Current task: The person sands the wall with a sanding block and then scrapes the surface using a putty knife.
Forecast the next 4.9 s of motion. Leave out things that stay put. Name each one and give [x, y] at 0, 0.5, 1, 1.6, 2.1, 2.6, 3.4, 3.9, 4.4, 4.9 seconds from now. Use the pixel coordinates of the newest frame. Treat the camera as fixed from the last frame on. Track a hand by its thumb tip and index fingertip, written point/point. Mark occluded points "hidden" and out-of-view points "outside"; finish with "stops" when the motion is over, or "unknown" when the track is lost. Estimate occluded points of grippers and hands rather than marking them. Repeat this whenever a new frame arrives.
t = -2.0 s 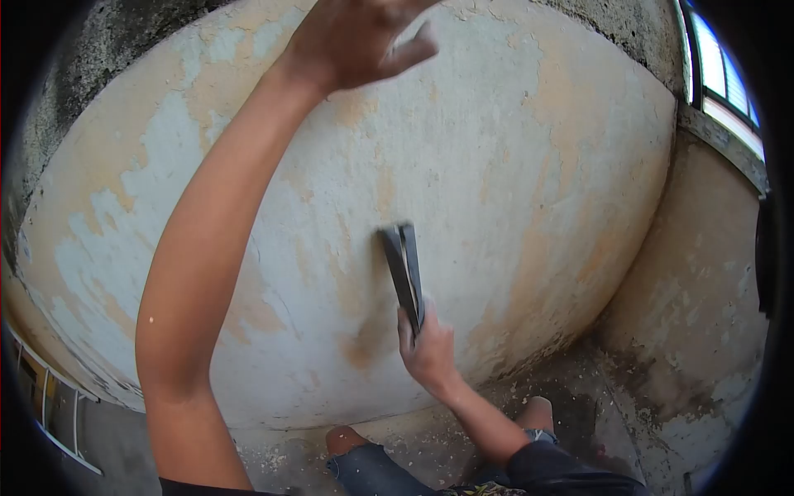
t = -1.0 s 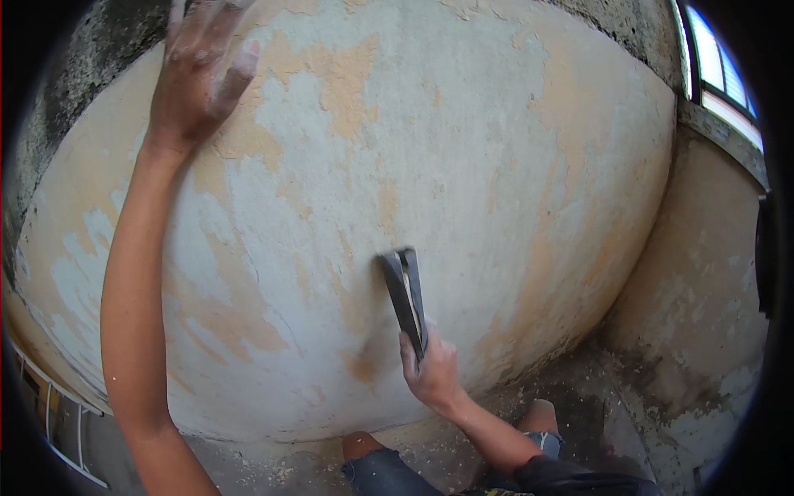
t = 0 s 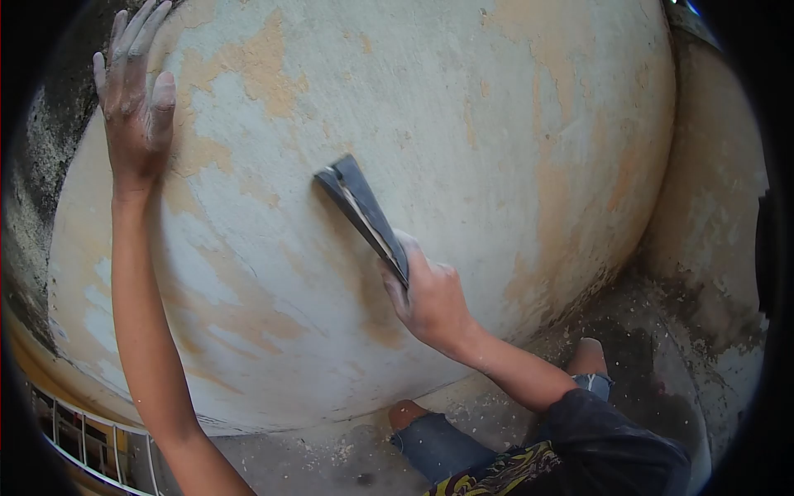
dark gray sanding block: [367, 216] [371, 227] [355, 226] [272, 153] [309, 198] [305, 252] [324, 198] [336, 147] outside [328, 45]
left hand: [167, 78]/[172, 11] [165, 74]/[166, 7] [162, 74]/[155, 8] [167, 72]/[163, 5] unknown
right hand: [386, 278]/[393, 233] [384, 290]/[392, 242] [363, 279]/[375, 234] [299, 234]/[310, 182] [331, 261]/[340, 215] [317, 288]/[319, 244] [334, 237]/[338, 201] [353, 206]/[364, 175] [311, 83]/[335, 60] [346, 121]/[366, 106]

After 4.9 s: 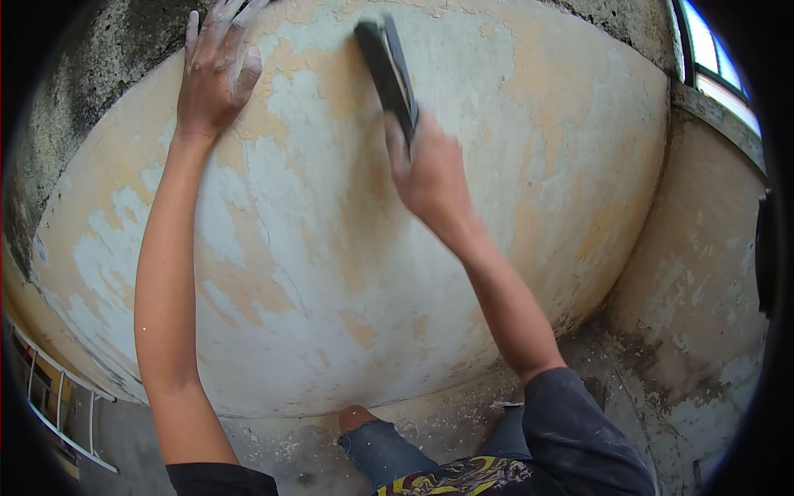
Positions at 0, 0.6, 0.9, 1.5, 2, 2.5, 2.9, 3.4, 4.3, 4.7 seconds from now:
dark gray sanding block: [391, 78] [397, 118] [409, 155] [404, 62] [411, 59] [409, 137] [417, 133] [411, 86] [391, 5] [396, 7]
left hand: [257, 48]/outside [260, 47]/outside [253, 49]/outside [263, 49]/outside [259, 49]/outside [263, 53]/[258, 5] unknown
right hand: [389, 137]/[404, 129] [398, 172]/[412, 146] [404, 199]/[419, 178] [402, 110]/[414, 101] [409, 106]/[423, 110] [410, 184]/[424, 184] [415, 161]/[429, 157] [416, 130]/[431, 131] [395, 55]/[415, 67] [402, 57]/[424, 69]

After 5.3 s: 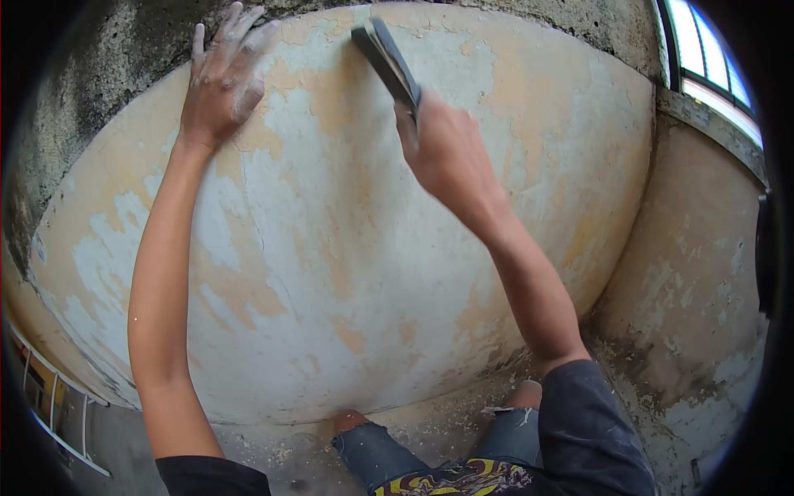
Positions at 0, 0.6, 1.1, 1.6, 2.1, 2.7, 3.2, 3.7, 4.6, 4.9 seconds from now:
dark gray sanding block: [392, 67] [404, 115] [384, 60] [356, 57] [355, 120] [323, 38] [403, 63] [424, 152] [413, 199] [376, 168]
left hand: [259, 69]/[278, 19] [278, 69]/[301, 19] [282, 68]/[289, 16] [279, 70]/[272, 16] [277, 66]/[267, 14] [264, 56]/[278, 8] [255, 60]/[263, 16] [276, 63]/[255, 11] stops
right hand: [403, 111]/[423, 122] [403, 156]/[420, 158] [386, 100]/[404, 104] [361, 93]/[381, 106] [361, 153]/[380, 155] [334, 100]/[353, 93] [402, 100]/[415, 98] [420, 179]/[430, 178] [403, 226]/[412, 218] [372, 210]/[382, 200]

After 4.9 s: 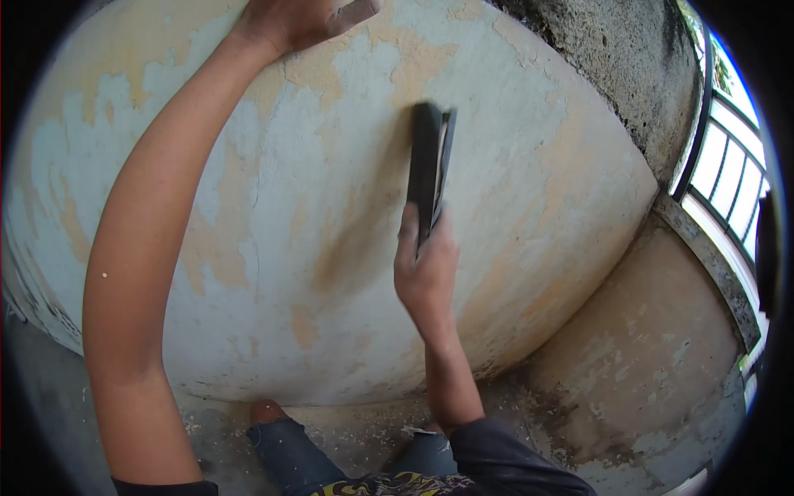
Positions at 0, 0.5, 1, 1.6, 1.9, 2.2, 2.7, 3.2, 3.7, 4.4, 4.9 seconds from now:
dark gray sanding block: [429, 170] [410, 201] [440, 119] [361, 268] [337, 238] [329, 268] [335, 268] [287, 206] [429, 176] [431, 268] [457, 250]
left hand: [403, 6]/outside outside [399, 8]/outside [403, 2]/outside [410, 7]/outside [403, 7]/outside [390, 9]/outside [387, 10]/outside outside outside outside
right hand: [408, 212]/[419, 205] [393, 237]/[408, 220] [416, 160]/[424, 163] [343, 298]/[359, 277] [328, 289]/[348, 263] [325, 302]/[340, 276] [319, 298]/[337, 275] [282, 255]/[299, 230] [413, 221]/[430, 207] [416, 305]/[436, 287] [445, 298]/[462, 281]

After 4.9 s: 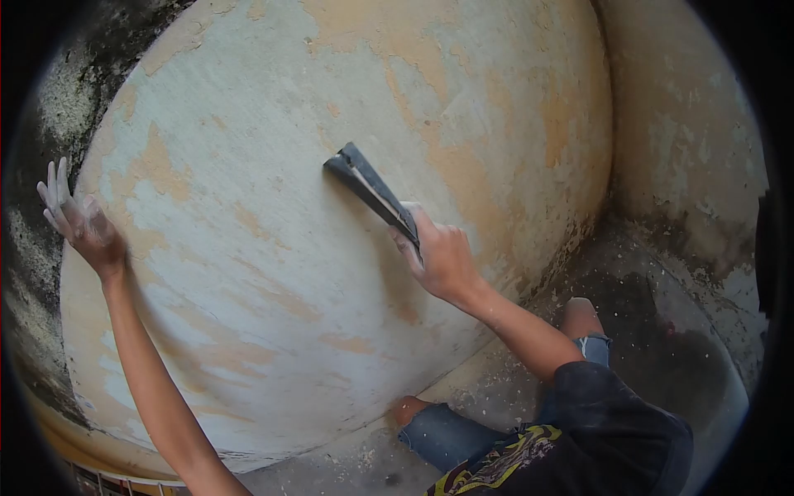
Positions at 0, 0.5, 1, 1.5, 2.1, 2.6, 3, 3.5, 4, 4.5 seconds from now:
dark gray sanding block: [376, 195] [417, 234] [437, 283] [439, 275] [389, 189] [409, 263] [424, 264] [462, 288] [445, 267] [445, 253]
left hand: [88, 195]/[68, 154] [257, 70]/[326, 3] [286, 57]/[309, 2] [298, 269]/[252, 221] [299, 256]/[245, 224] [301, 254]/[249, 223] [305, 255]/[257, 222] [302, 256]/[249, 224] [300, 259]/[248, 228] [303, 259]/[248, 231]
right hand: [407, 247]/[410, 216] [428, 276]/[437, 245] [442, 307]/[447, 279] [450, 304]/[456, 277] [413, 245]/[420, 212] [426, 300]/[431, 268] [436, 294]/[442, 266] [461, 310]/[467, 286] [455, 298]/[461, 273] [464, 285]/[469, 259]

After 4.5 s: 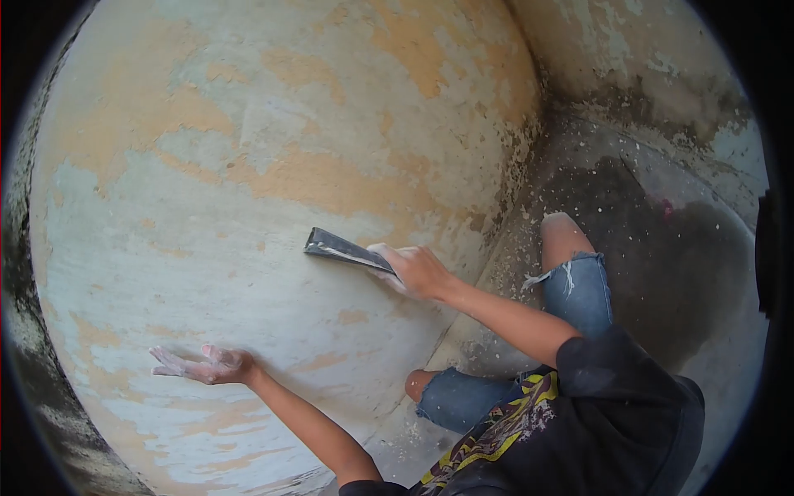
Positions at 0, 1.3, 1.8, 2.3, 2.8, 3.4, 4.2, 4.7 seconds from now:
dark gray sanding block: [350, 252] [407, 240] [427, 254] [400, 233] [387, 226] [426, 249] [404, 252] [377, 253]
right hand: [386, 274]/[377, 247] [429, 264]/[425, 241] [435, 271]/[434, 251] [416, 255]/[414, 233] [413, 251]/[411, 229] [438, 265]/[437, 245] [421, 273]/[417, 253] [392, 274]/[386, 253]

